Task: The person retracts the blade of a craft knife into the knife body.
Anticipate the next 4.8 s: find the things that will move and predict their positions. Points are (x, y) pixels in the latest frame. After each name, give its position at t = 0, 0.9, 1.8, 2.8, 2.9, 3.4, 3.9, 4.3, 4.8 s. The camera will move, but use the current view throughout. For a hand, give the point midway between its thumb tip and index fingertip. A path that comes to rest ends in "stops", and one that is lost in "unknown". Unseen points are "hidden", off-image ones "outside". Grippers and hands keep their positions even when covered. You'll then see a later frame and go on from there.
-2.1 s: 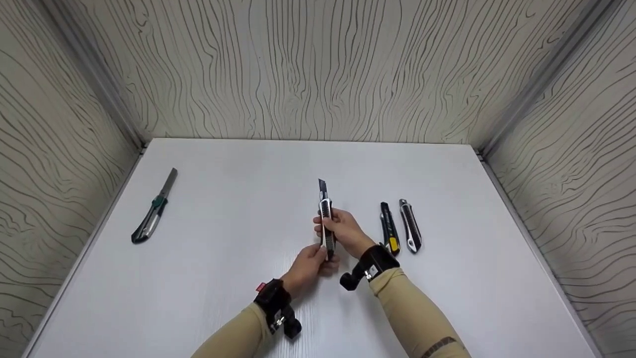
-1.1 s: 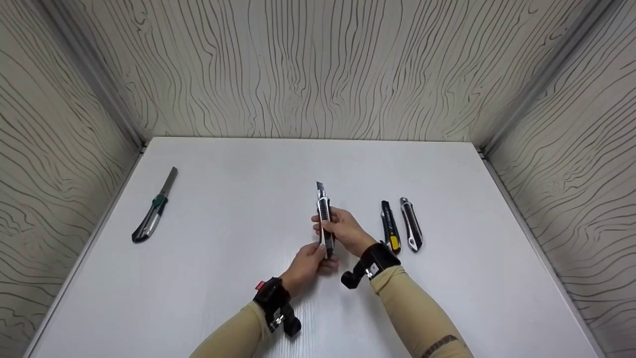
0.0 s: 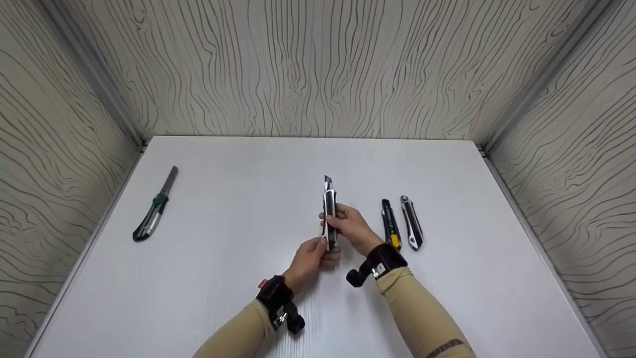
silver and black craft knife: (330, 217) (329, 217) (329, 216) (331, 216) (331, 216) (328, 218) (340, 222) (356, 224) (361, 226)
left hand: (340, 252) (339, 252) (339, 250) (338, 249) (339, 250) (338, 251) (350, 256) (364, 260) (357, 260)
right hand: (333, 221) (332, 222) (333, 223) (335, 225) (335, 225) (334, 229) (348, 232) (363, 235) (369, 236)

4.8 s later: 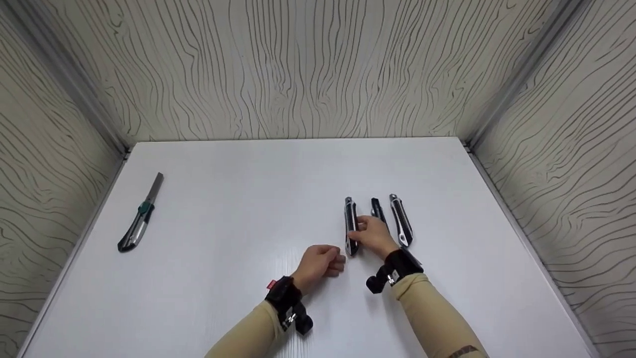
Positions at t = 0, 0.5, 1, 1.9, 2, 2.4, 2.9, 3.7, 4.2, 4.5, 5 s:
green and black craft knife: (138, 225) (138, 225) (138, 225) (138, 225) (138, 225) (138, 225) (130, 216) (130, 212) (139, 211) (158, 206) (211, 201)
left hand: (348, 260) (343, 262) (340, 260) (258, 226) (241, 227) (174, 230) (139, 249) (149, 250) (159, 244) (178, 237) (227, 230)
right hand: (359, 235) (361, 233) (367, 235) (324, 225) (314, 226) (286, 232) (276, 234) (278, 235) (278, 235) (282, 235) (294, 231)

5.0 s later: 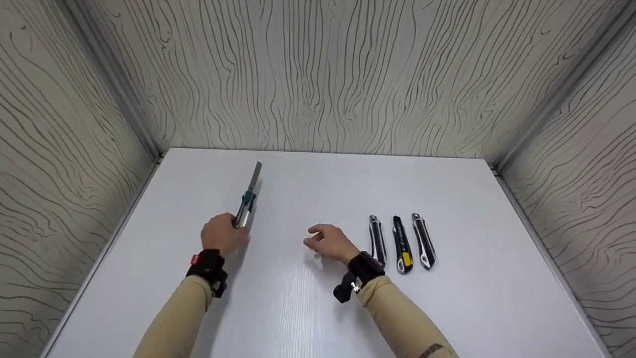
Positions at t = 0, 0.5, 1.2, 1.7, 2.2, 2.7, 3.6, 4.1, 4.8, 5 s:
green and black craft knife: (244, 212) (298, 220) (327, 231) (332, 235) (334, 238) (338, 240) stops
left hand: (250, 238) (302, 244) (332, 254) (331, 256) (340, 264) (345, 268) stops
right hand: (315, 244) (325, 234) (338, 229) stops

